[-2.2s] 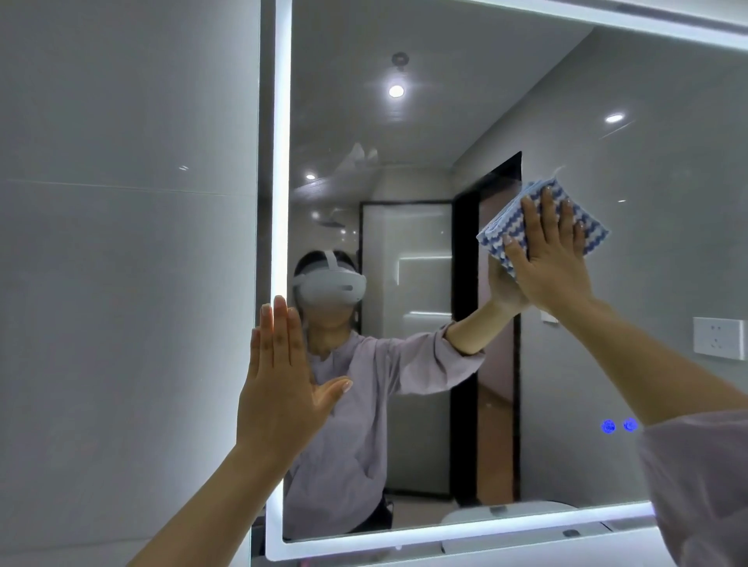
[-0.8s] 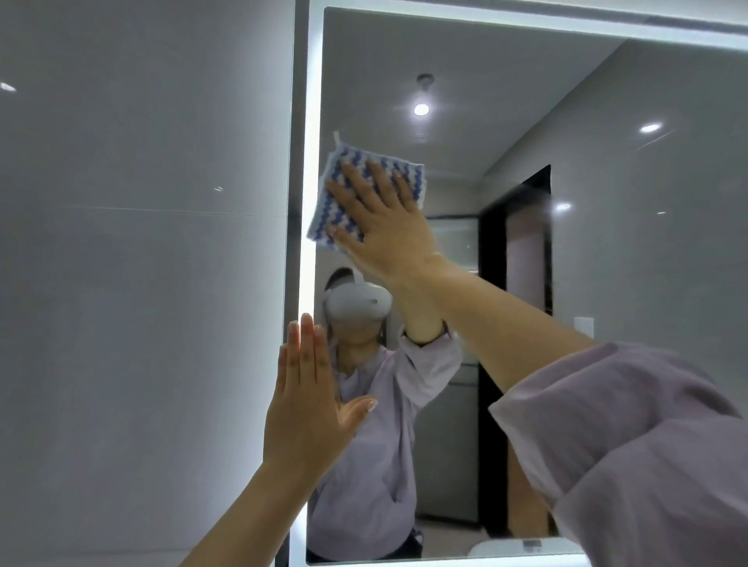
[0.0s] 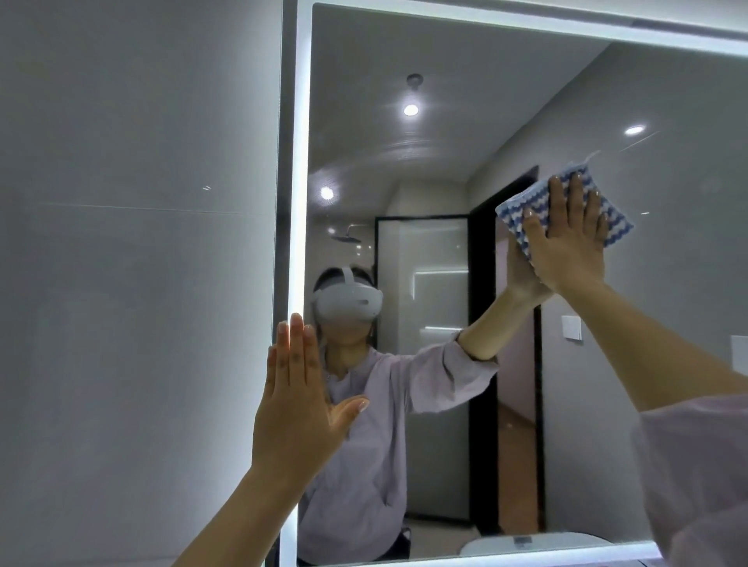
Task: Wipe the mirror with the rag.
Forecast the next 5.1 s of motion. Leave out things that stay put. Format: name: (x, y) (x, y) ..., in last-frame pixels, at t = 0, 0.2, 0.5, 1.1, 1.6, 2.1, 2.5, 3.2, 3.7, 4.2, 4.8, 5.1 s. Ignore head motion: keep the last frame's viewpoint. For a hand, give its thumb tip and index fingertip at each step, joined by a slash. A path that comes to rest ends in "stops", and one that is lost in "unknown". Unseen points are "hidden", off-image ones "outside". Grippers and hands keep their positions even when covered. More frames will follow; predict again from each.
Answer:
blue and white zigzag rag: (565, 216) (564, 219) (524, 188) (324, 176) (346, 161) (511, 160) (556, 197) (454, 286) (543, 274) (622, 286) (633, 288) (635, 288)
left hand: (373, 393)/(311, 328) (373, 395)/(309, 327) (371, 395)/(308, 329) (373, 400)/(309, 330) (371, 393)/(308, 330) (371, 397)/(308, 327) (371, 396)/(309, 328) (371, 401)/(309, 328) (368, 402)/(309, 332) (366, 400)/(305, 331) (521, 389)/(434, 342) (562, 383)/(490, 321)
right hand: (529, 214)/(556, 179) (531, 212)/(558, 179) (485, 183)/(519, 148) (280, 207)/(291, 152) (311, 190)/(316, 135) (473, 167)/(494, 124) (521, 193)/(553, 162) (418, 309)/(433, 259) (507, 288)/(529, 245) (586, 293)/(608, 252) (594, 314)/(604, 264) (602, 314)/(607, 265)

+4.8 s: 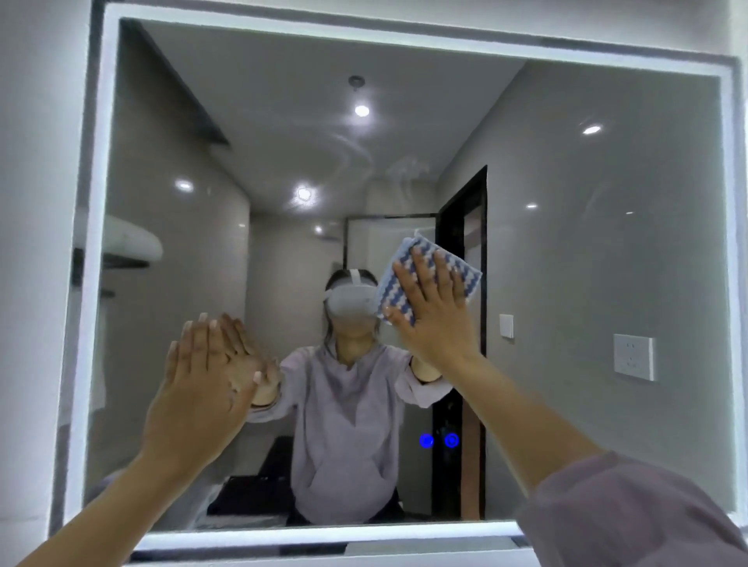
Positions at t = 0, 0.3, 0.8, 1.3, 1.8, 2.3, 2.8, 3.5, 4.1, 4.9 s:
blue and white zigzag rag: (427, 284) (426, 284) (426, 286) (407, 259) (320, 200) (381, 172) (470, 168) (320, 164) (464, 151) (467, 195)
left hand: (257, 374)/(211, 331) (301, 370)/(253, 312) (314, 347)/(264, 290) (313, 346)/(267, 299) (312, 344)/(265, 296) (309, 343)/(262, 295) (309, 344)/(263, 294) (309, 346)/(265, 296) stops
right hand: (389, 308)/(403, 261) (391, 308)/(403, 262) (391, 308)/(403, 261) (368, 279)/(382, 234) (289, 228)/(288, 179) (348, 188)/(352, 146) (434, 169)/(457, 135) (284, 186)/(294, 137) (428, 153)/(450, 117) (431, 193)/(463, 159)

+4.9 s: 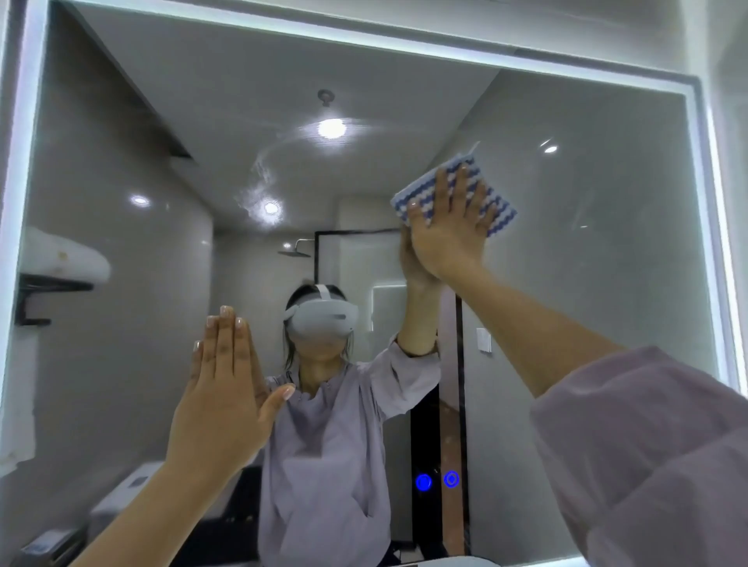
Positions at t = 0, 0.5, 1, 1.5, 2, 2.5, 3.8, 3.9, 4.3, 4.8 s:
blue and white zigzag rag: (453, 205) (368, 252) (446, 236) (537, 257) (470, 281) (367, 319) (520, 297) (497, 304) (383, 364) (376, 393)
right hand: (415, 203)/(448, 166) (330, 280)/(338, 226) (409, 257)/(423, 209) (502, 256)/(529, 223) (431, 286)/(461, 247) (324, 350)/(336, 295) (481, 292)/(517, 264) (459, 301)/(495, 271) (338, 386)/(362, 332) (343, 424)/(349, 365)

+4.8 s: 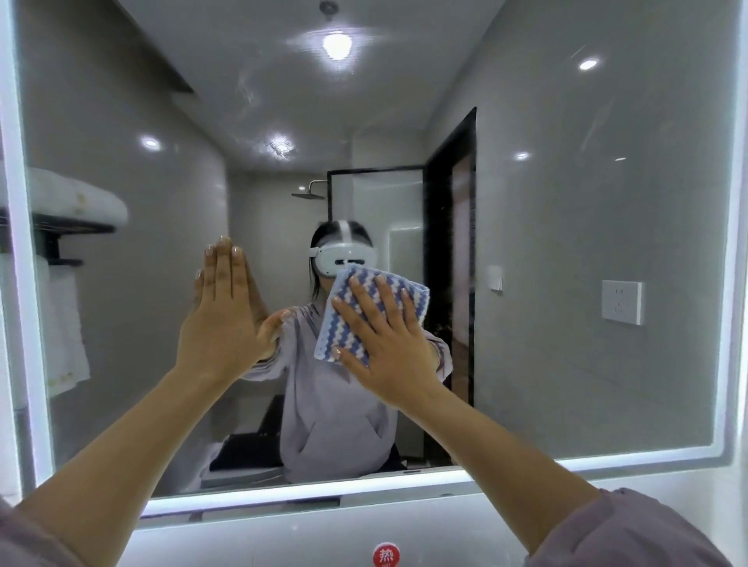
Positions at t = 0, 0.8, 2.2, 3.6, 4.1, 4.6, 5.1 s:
blue and white zigzag rag: (372, 319) (551, 271) (493, 313) (458, 445) (361, 463) (446, 441) (542, 437)
right hand: (341, 345)/(346, 294) (517, 274)/(546, 240) (461, 336)/(468, 292) (422, 460)/(448, 416) (330, 494)/(333, 441) (419, 455)/(429, 410) (516, 441)/(537, 410)

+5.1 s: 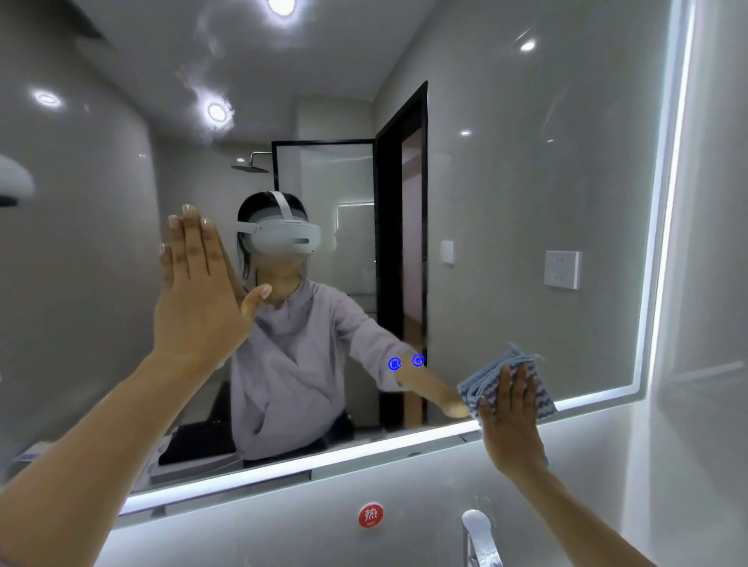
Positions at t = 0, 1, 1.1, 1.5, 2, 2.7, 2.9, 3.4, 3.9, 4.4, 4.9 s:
blue and white zigzag rag: (506, 392) (518, 385) (518, 383) (527, 323) (508, 379) (555, 381) (578, 369) (635, 361) (619, 362) (550, 341) (539, 327)
left hand: (267, 286)/(199, 221) (422, 412)/(372, 355) (430, 410)/(387, 349) (493, 365)/(461, 309) (494, 337)/(451, 297) (488, 339)/(450, 298) (489, 338)/(450, 298) (491, 338)/(449, 298) (486, 337)/(448, 300) (491, 337)/(450, 300) (499, 334)/(449, 301)
right hand: (485, 397)/(500, 369) (504, 401)/(495, 379) (500, 406)/(494, 374) (508, 346)/(498, 309) (489, 407)/(480, 368) (540, 395)/(528, 363) (563, 386)/(555, 353) (622, 363)/(620, 348) (603, 356)/(606, 346) (522, 354)/(540, 316) (519, 348)/(515, 311)

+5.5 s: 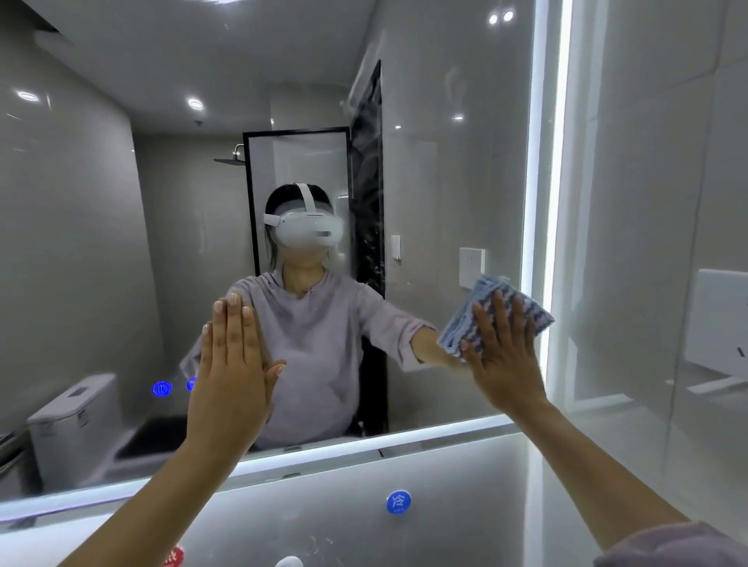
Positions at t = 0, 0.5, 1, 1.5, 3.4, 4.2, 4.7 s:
blue and white zigzag rag: (496, 324) (515, 321) (415, 298) (312, 288) (481, 258) (314, 217) (399, 202)
right hand: (465, 338)/(481, 298) (486, 327)/(506, 300) (376, 321)/(402, 273) (268, 313)/(268, 265) (447, 262)/(480, 224) (284, 246)/(278, 191) (368, 224)/(373, 175)

